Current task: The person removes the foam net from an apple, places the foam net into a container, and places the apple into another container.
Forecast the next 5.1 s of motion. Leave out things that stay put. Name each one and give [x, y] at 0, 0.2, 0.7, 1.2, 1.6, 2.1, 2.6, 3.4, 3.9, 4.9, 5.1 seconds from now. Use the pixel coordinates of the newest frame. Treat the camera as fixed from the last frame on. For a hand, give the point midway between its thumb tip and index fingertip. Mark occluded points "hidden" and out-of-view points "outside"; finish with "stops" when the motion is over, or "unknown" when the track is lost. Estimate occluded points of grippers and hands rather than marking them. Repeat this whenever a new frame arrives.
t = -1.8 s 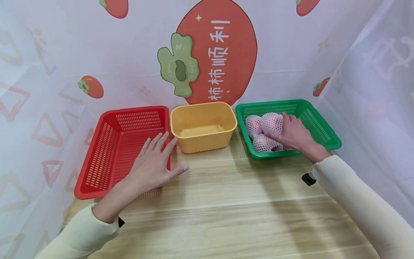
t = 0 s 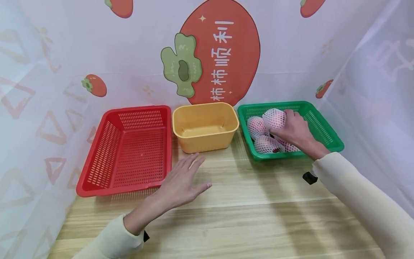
red apple: [275, 119] [273, 121] [266, 137] [260, 163] [255, 181] [250, 193] [246, 194] [245, 194] [243, 193] [228, 190] [224, 187]
white foam net: [274, 119] [272, 120] [265, 137] [258, 163] [253, 181] [249, 193] [244, 194] [244, 195] [243, 195] [238, 193] [236, 189]
left hand: [204, 171] [204, 169] [206, 169] [208, 172] [214, 180] [222, 185] [228, 190] [235, 193] [237, 193] [227, 190] [225, 189]
right hand: [275, 121] [272, 122] [265, 138] [257, 164] [252, 183] [246, 194] [243, 195] [242, 196] [241, 194] [237, 192] [239, 188]

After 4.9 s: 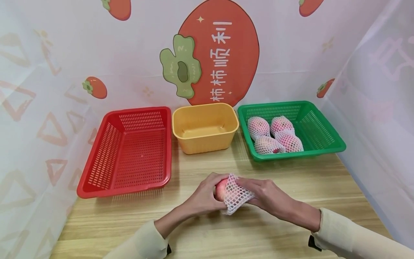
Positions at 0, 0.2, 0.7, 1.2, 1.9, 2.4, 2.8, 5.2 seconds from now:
red apple: [227, 191] [223, 188] [214, 183] [198, 170] [168, 140] [146, 129] [138, 129] hidden
white foam net: [237, 194] [235, 190] [239, 175] [233, 146] [223, 116] [210, 115] [208, 118] [214, 130]
left hand: [227, 191] [225, 190] [217, 184] [199, 170] [168, 137] [145, 126] [137, 125] unknown
right hand: [237, 193] [239, 189] [246, 175] [238, 146] [227, 115] [214, 112] [211, 117] [263, 128]

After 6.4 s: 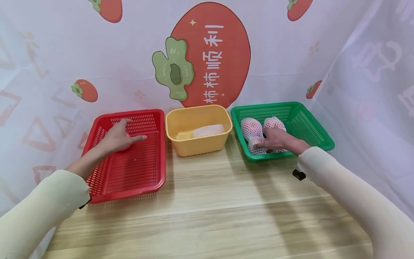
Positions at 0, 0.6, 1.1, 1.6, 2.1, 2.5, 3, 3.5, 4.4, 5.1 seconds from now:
red apple: [257, 146] [257, 146] [255, 145] [255, 142] [257, 135] [255, 136] [248, 147] [242, 169] [233, 186] [228, 191]
white foam net: [257, 146] [257, 146] [255, 145] [254, 142] [256, 135] [253, 136] [247, 147] [241, 169] [232, 186] [227, 191]
left hand: [134, 129] [147, 132] [156, 137] [161, 139] [172, 146] [181, 154] [192, 161] [199, 170] [210, 182] [216, 189]
right hand: [257, 145] [256, 150] [254, 150] [254, 145] [256, 136] [251, 137] [244, 149] [236, 170] [227, 187] [223, 192]

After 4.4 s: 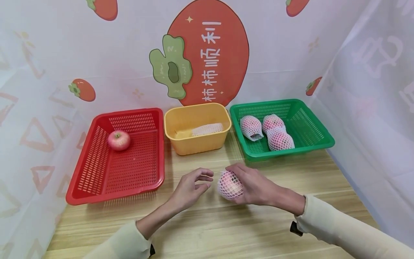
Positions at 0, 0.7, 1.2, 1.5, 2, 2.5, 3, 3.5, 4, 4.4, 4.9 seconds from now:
red apple: [232, 185] [227, 190] [225, 194] [225, 194] [223, 195] [220, 196] [217, 194] [213, 195] [209, 192] [206, 187] [197, 180]
white foam net: [230, 185] [226, 190] [225, 194] [224, 195] [224, 196] [224, 198] [222, 195] [223, 193] [225, 182] [224, 160] [214, 132]
left hand: [209, 181] [215, 188] [216, 194] [216, 195] [218, 196] [218, 198] [215, 195] [215, 198] [211, 194] [206, 189] [199, 180]
right hand: [226, 185] [222, 191] [220, 195] [219, 196] [217, 196] [218, 198] [221, 194] [225, 189] [228, 175] [226, 155] [215, 128]

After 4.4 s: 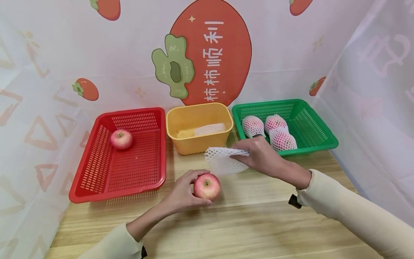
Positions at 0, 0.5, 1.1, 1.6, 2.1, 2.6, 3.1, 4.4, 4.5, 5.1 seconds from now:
red apple: [207, 187] [199, 180] [173, 150] [154, 130] [146, 125] [144, 128] [146, 130] stops
white foam net: [226, 160] [215, 132] [206, 117] [209, 122] stops
left hand: [208, 189] [200, 180] [174, 148] [155, 126] [145, 122] [144, 126] [144, 129] [145, 131] stops
right hand: [227, 156] [217, 128] [204, 110] [211, 100] [229, 100] [253, 107] [272, 114] [283, 143] [283, 143] [279, 145]

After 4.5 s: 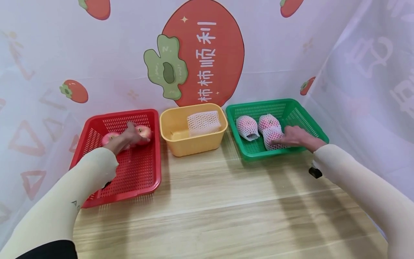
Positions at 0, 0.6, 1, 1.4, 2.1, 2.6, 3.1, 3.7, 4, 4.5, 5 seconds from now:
apple in white foam net: [274, 139] [272, 138] [271, 137] [271, 137] [277, 131] [268, 130] [248, 144] [234, 163] [229, 175] [224, 186] [218, 189]
left hand: [138, 133] [140, 132] [138, 130] [139, 130] [137, 126] [136, 129] [147, 143] [174, 162] [182, 170] [191, 184] [196, 191]
right hand: [276, 142] [273, 144] [272, 145] [271, 145] [278, 137] [268, 135] [248, 149] [234, 168] [230, 178] [225, 188] [219, 192]

